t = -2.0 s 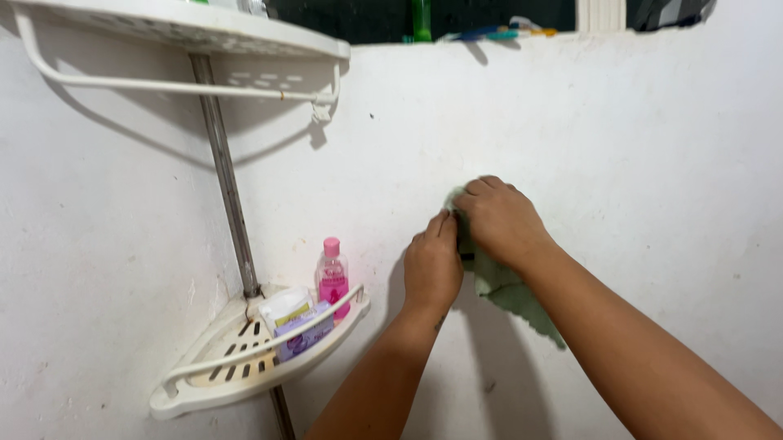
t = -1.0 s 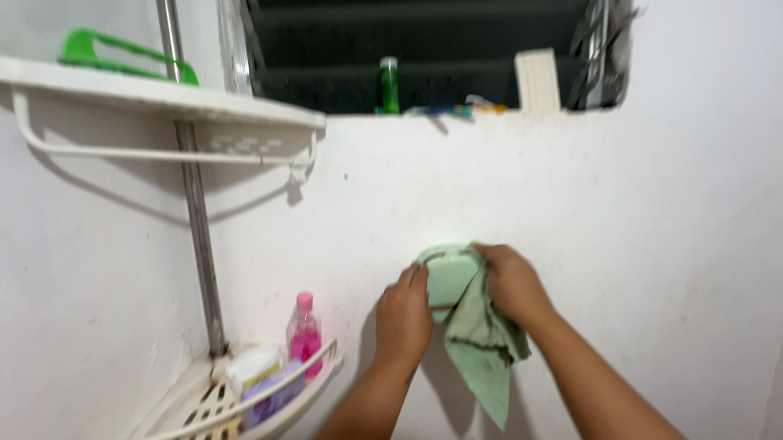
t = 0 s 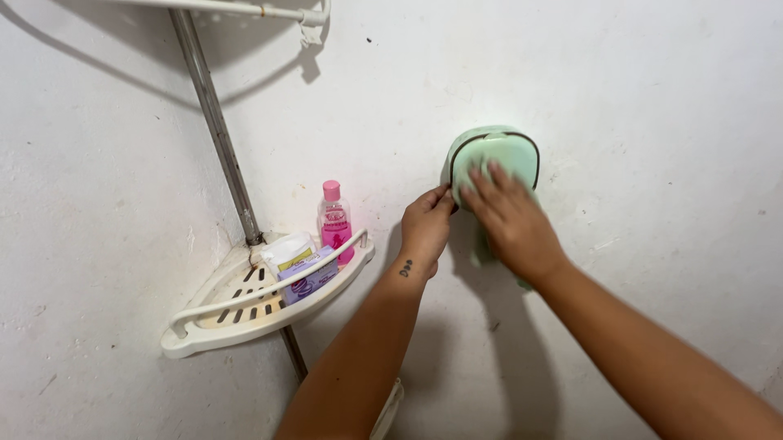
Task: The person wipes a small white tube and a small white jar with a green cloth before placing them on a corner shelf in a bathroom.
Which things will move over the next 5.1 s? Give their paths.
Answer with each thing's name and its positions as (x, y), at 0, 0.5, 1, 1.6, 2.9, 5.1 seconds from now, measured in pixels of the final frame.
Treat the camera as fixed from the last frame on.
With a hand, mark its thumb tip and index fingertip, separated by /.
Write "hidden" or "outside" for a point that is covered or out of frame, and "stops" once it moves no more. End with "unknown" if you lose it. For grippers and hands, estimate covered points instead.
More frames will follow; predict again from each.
light green cloth: (487, 242) (524, 211) (498, 246) (503, 270) outside hidden
left hand: (450, 196)/(453, 187) (444, 218)/(449, 207) (444, 209)/(446, 210) (507, 253)/(474, 225) outside unknown
right hand: (485, 212)/(463, 184) (500, 238)/(469, 219) (489, 243)/(463, 224) (521, 239)/(510, 224) outside unknown

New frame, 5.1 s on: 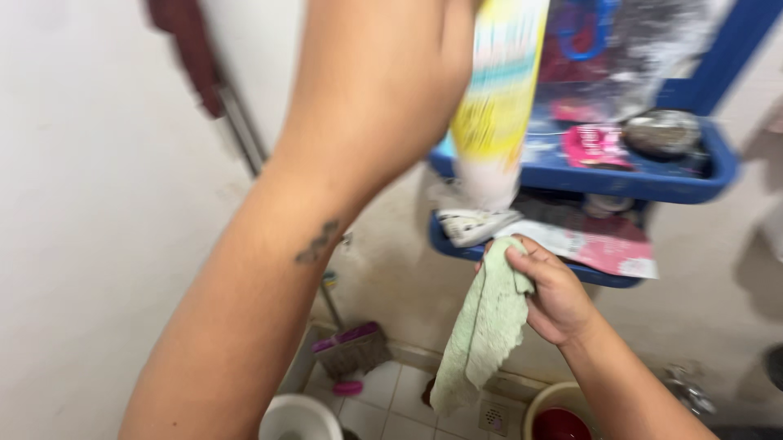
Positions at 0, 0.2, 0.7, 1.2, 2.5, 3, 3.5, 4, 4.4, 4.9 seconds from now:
light green cloth: (483, 320) (422, 326) outside outside outside outside hidden hidden hidden hidden
white and yellow tube with teal end: hidden (398, 200) (138, 362) outside outside outside outside outside outside outside
right hand: (509, 250)/(490, 249) (466, 241)/(424, 232) (203, 416)/(186, 376) outside outside outside unknown

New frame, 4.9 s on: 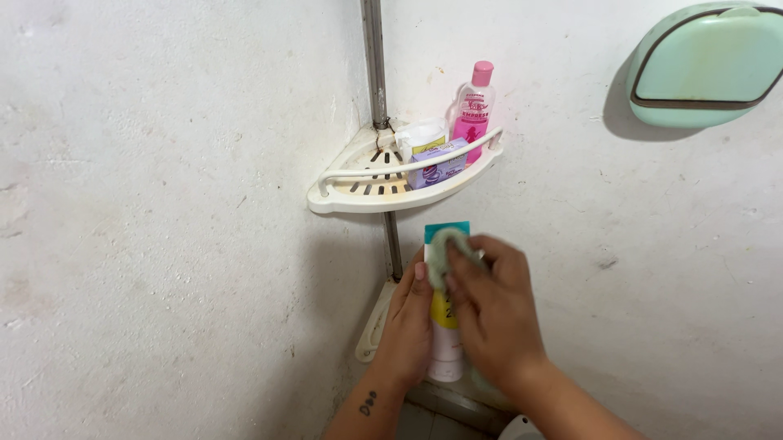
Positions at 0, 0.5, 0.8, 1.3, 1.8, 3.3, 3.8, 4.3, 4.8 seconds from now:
light green cloth: (443, 254) (505, 326) (505, 356) (450, 297) (438, 319) (452, 264) (448, 248) (490, 344) (465, 256)
white and yellow tube with teal end: (445, 303) (466, 326) (469, 339) (454, 319) (452, 304) (443, 312) (449, 317) (452, 315) (457, 287)
left hand: (419, 263)/(445, 248) (449, 281)/(466, 277) (450, 288)/(478, 290) (428, 288)/(464, 296) (418, 289)/(454, 291) (413, 281)/(455, 292) (421, 288)/(459, 301) (434, 293)/(461, 300) (423, 288)/(460, 288)
right hand: (455, 274)/(450, 238) (468, 245)/(467, 254) (480, 258)/(477, 270) (448, 316)/(441, 286) (440, 334)/(433, 302) (456, 292)/(458, 249) (453, 264)/(458, 230) (474, 246)/(462, 253) (477, 272)/(471, 244)

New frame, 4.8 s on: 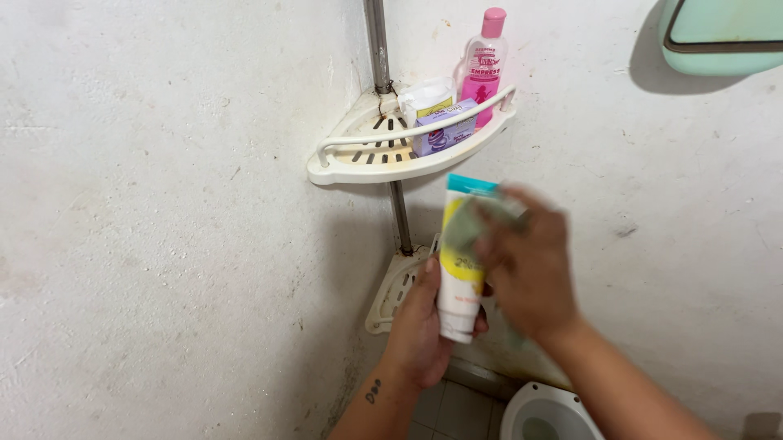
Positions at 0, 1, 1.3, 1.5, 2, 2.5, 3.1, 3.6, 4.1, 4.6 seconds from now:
light green cloth: (471, 226) (432, 284) (479, 302) (491, 285) (482, 325) (470, 351) (448, 243) (462, 216) (481, 318) (435, 276)
white and yellow tube with teal end: (462, 259) (444, 245) (447, 254) (458, 260) (464, 250) (444, 248) (456, 290) (461, 291) (451, 287) (441, 264)
left hand: (427, 260)/(466, 260) (408, 258)/(451, 258) (407, 257)/(453, 253) (415, 261)/(458, 254) (439, 264)/(442, 245) (424, 261)/(442, 242) (425, 262)/(466, 268) (426, 261)/(476, 278) (411, 257)/(464, 272) (402, 246)/(453, 252)
right hand: (483, 243)/(478, 214) (442, 311)/(424, 278) (476, 273)/(472, 234) (487, 249)/(495, 207) (485, 254)/(469, 247) (471, 283)/(453, 257) (459, 263)/(452, 214) (472, 235)/(466, 190) (467, 265)/(459, 223) (446, 288)/(435, 244)

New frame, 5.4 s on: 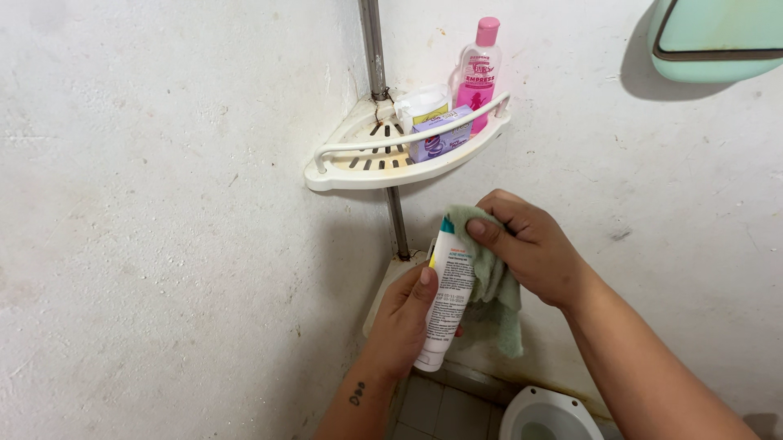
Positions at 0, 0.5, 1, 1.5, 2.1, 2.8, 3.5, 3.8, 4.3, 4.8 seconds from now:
light green cloth: (492, 279) (477, 295) (430, 306) (476, 303) (454, 285) (427, 311) (476, 335) (457, 322) (499, 261) (446, 317)
white and yellow tube with teal end: (449, 291) (444, 291) (427, 257) (434, 264) (433, 234) (422, 237) (430, 246) (452, 244) (478, 258) (438, 251)
left hand: (426, 267)/(460, 278) (412, 262)/(454, 275) (390, 255)/(442, 250) (398, 262)/(433, 254) (421, 257)/(444, 242) (391, 254)/(440, 242) (413, 258)/(430, 248) (420, 259)/(454, 247) (483, 289)/(460, 252) (405, 252)/(447, 246)
right hand: (474, 222)/(470, 236) (477, 232)/(462, 224) (439, 314)/(439, 264) (480, 262)/(445, 265) (459, 298)/(456, 253) (440, 309)/(440, 258) (485, 275)/(464, 268) (446, 294)/(463, 274) (522, 213)/(487, 229) (447, 309)/(463, 248)

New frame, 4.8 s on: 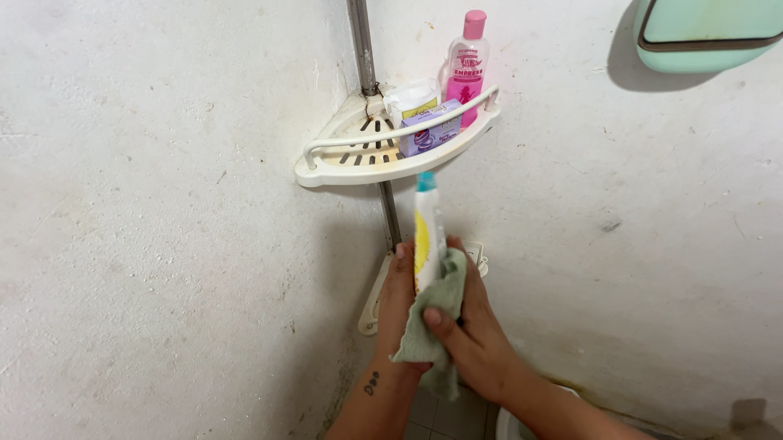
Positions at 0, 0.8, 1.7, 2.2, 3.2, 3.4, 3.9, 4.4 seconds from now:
light green cloth: (434, 312) (456, 364) (477, 353) (540, 350) (483, 325) (479, 279) (433, 247) (450, 255)
white and yellow tube with teal end: (427, 247) (403, 242) (396, 233) (368, 172) (432, 266) (376, 253) (327, 271) (370, 245)
left hand: (394, 248)/(437, 242) (377, 254)/(418, 245) (401, 240)/(391, 227) (385, 190)/(369, 172) (444, 270)/(425, 233) (389, 263)/(365, 236) (341, 277)/(315, 255) (378, 249)/(360, 234)
right hand: (435, 304)/(452, 244) (438, 318)/(430, 275) (467, 294)/(464, 280) (525, 300)/(519, 272) (466, 243)/(458, 228) (474, 174)/(477, 165) (418, 178)/(416, 167) (429, 180)/(425, 167)

